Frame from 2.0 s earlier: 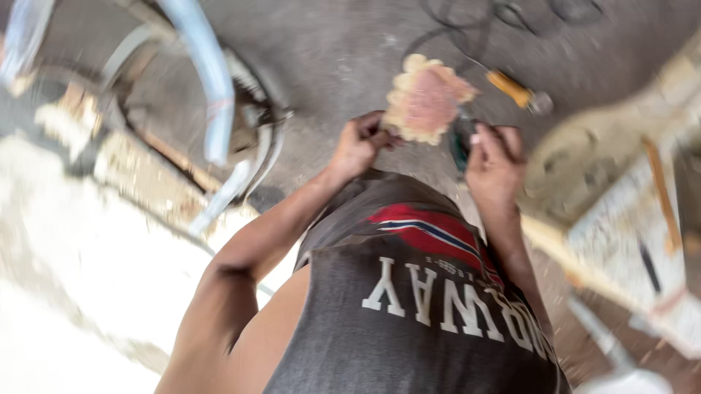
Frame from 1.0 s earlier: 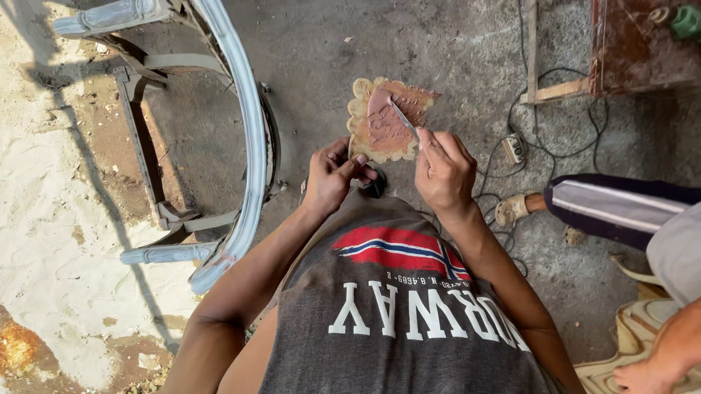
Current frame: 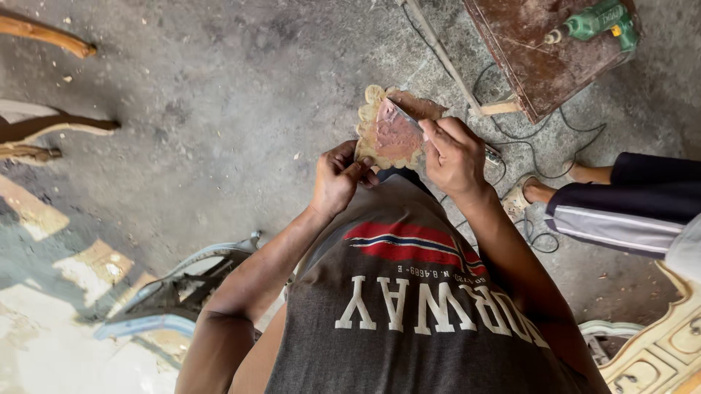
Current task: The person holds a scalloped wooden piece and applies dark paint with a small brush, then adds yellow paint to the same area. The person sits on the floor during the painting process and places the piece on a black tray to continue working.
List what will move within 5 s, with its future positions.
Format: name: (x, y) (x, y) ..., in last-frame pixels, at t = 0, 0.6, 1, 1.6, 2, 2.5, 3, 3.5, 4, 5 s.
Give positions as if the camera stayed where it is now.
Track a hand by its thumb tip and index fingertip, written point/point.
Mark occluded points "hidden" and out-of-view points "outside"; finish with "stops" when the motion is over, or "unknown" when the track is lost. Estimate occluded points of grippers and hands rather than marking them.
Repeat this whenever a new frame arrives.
scalloped board with pink putty: (394, 129) outside outside outside outside outside outside hidden hidden hidden
small metal knife: (407, 117) (516, 13) (632, 14) outside outside outside outside hidden hidden hidden
left hand: (367, 158)/(374, 156) (466, 27)/(470, 28) outside outside outside outside outside outside unknown
right hand: (430, 133)/(425, 120) (529, 52)/(534, 23) (642, 39)/(652, 13) outside outside outside outside unknown

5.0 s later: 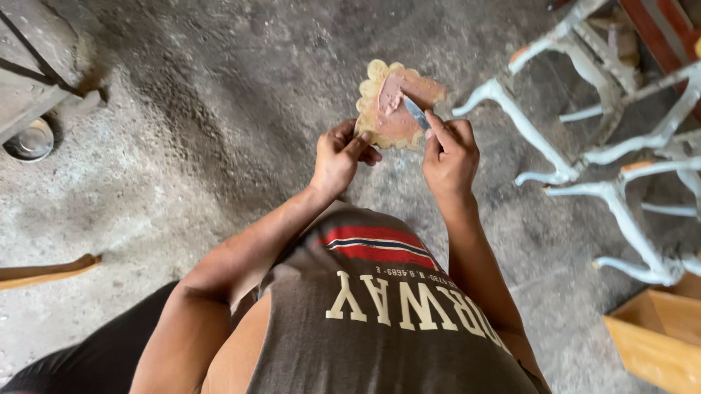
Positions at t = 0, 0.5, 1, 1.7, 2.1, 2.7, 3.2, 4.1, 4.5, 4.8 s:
scalloped board with pink putty: (398, 105) outside outside outside outside outside outside outside outside outside
small metal knife: (416, 113) outside outside outside outside outside outside outside outside outside
left hand: (365, 132)/(373, 130) outside outside outside outside outside outside outside outside outside
right hand: (433, 134)/(430, 112) outside outside outside outside outside outside outside outside outside

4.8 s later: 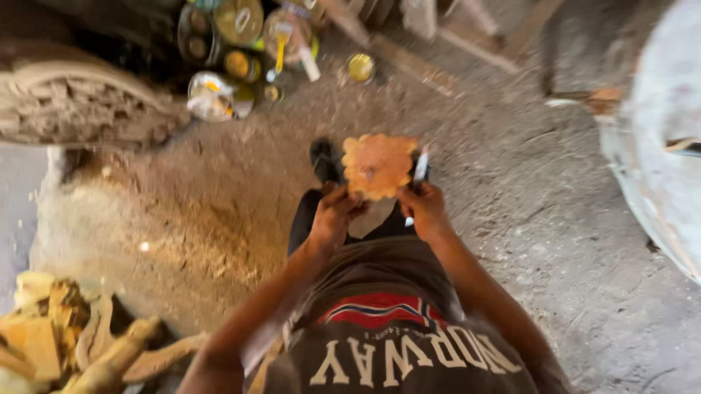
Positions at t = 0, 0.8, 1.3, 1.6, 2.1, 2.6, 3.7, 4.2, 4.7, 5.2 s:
scalloped board with pink putty: (378, 166) (331, 155) (343, 108) (342, 111) (340, 126) (362, 141) (344, 134) (323, 101) stops
small metal knife: (419, 173) (367, 174) (371, 109) (370, 114) (375, 139) (389, 170) (374, 140) (347, 102) (350, 116) (320, 109)
small can of dark paint: (274, 94) (274, 94) (274, 94) (281, 98) (283, 159) (244, 170) (280, 170) (303, 112) (312, 104) (312, 104)
small round gold lid: (272, 93) (272, 93) (272, 93) (273, 116) (275, 161) (235, 175) (270, 173) (296, 115) (298, 101) (292, 105)
left hand: (356, 193)/(363, 192) (313, 235)/(313, 218) (282, 130)/(263, 112) (283, 105)/(271, 88) (286, 170)/(272, 149) (245, 184)/(231, 165) (280, 182)/(266, 161) (298, 120)/(294, 105) (306, 106)/(295, 90) (306, 118)/(291, 91)
right hand: (402, 186)/(407, 192) (350, 182)/(352, 187) (363, 122)/(368, 128) (363, 125)/(364, 127) (361, 145)/(363, 147) (400, 147)/(403, 151) (364, 145)/(365, 148) (339, 113)/(340, 116) (351, 123)/(351, 117) (333, 118)/(329, 111)

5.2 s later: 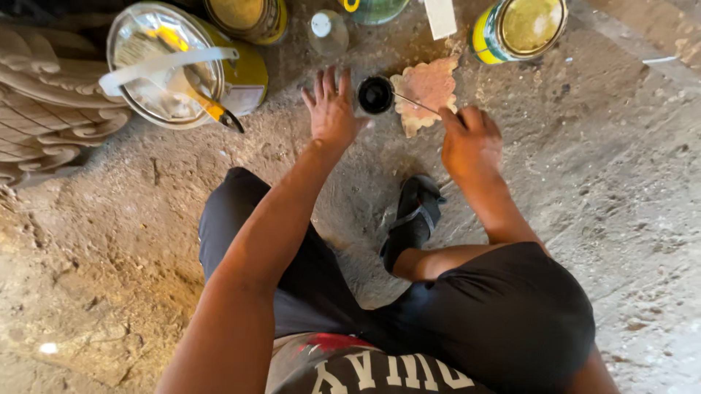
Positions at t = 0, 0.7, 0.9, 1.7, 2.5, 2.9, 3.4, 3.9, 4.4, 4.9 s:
small metal knife: (421, 105) (396, 101) (389, 100) (428, 113) (437, 112) (432, 113) (447, 118) (432, 108) (427, 111) (427, 102)
small can of dark paint: (376, 95) (387, 92) (386, 96) (384, 83) (382, 78) (376, 75) stops
small round gold lid: (348, 92) (325, 104) stops
left hand: (367, 122)/(344, 63) (378, 115)/(376, 72) (376, 118)/(375, 76) (376, 108)/(372, 65) (377, 100)/(373, 54) (379, 134)/(381, 118) (403, 156)/(411, 130) (393, 159)/(410, 128) (402, 152)/(412, 128) (405, 151)/(410, 126)
right hand: (449, 128)/(442, 112) (394, 117)/(395, 102) (405, 113)/(403, 100) (450, 124)/(450, 117) (461, 129)/(458, 122) (452, 139)/(444, 120) (453, 141)/(445, 121) (451, 136)/(443, 116) (447, 135)/(436, 118) (444, 126)/(434, 109)

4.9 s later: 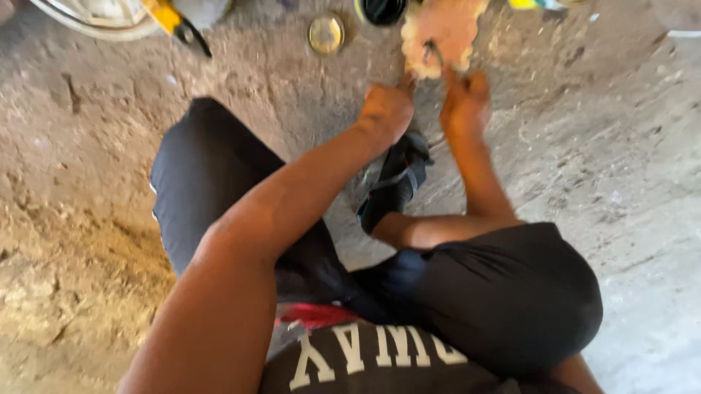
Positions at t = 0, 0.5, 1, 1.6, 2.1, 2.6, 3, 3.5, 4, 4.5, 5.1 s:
small metal knife: (439, 57) (433, 78) (441, 67) (441, 86) (444, 72) (441, 79) (443, 80) (450, 78) (445, 78) (444, 86) (443, 77)
left hand: (400, 111)/(409, 81) (399, 112)/(411, 87) (397, 112)/(413, 82) (403, 117)/(408, 98) (404, 114)/(407, 97) (403, 113)/(413, 85) (399, 111)/(413, 84) (401, 109)/(410, 81) (403, 108)/(415, 83) stops
right hand: (453, 88)/(447, 66) (452, 111)/(441, 85) (455, 93)/(451, 72) (459, 110)/(448, 91) (459, 105)/(455, 82) (449, 110)/(443, 87) (453, 109)/(448, 90) (463, 119)/(453, 97) (460, 104)/(451, 83) (458, 108)/(453, 86) (452, 110)/(447, 90)

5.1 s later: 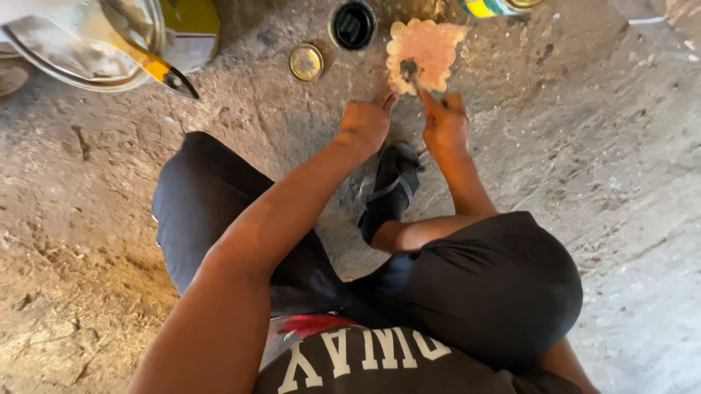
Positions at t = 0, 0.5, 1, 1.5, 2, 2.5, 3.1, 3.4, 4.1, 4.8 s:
small metal knife: (416, 83) (423, 97) (418, 76) (420, 90) (431, 91) (419, 77) (416, 102) (413, 87) (420, 85) (419, 80)
right hand: (430, 113)/(422, 94) (441, 113)/(428, 94) (438, 96)/(424, 77) (427, 121)/(423, 101) (445, 116)/(436, 96) (433, 106)/(426, 87) (437, 117)/(425, 98) (426, 111)/(418, 92) (431, 113)/(423, 88) (434, 110)/(426, 89)

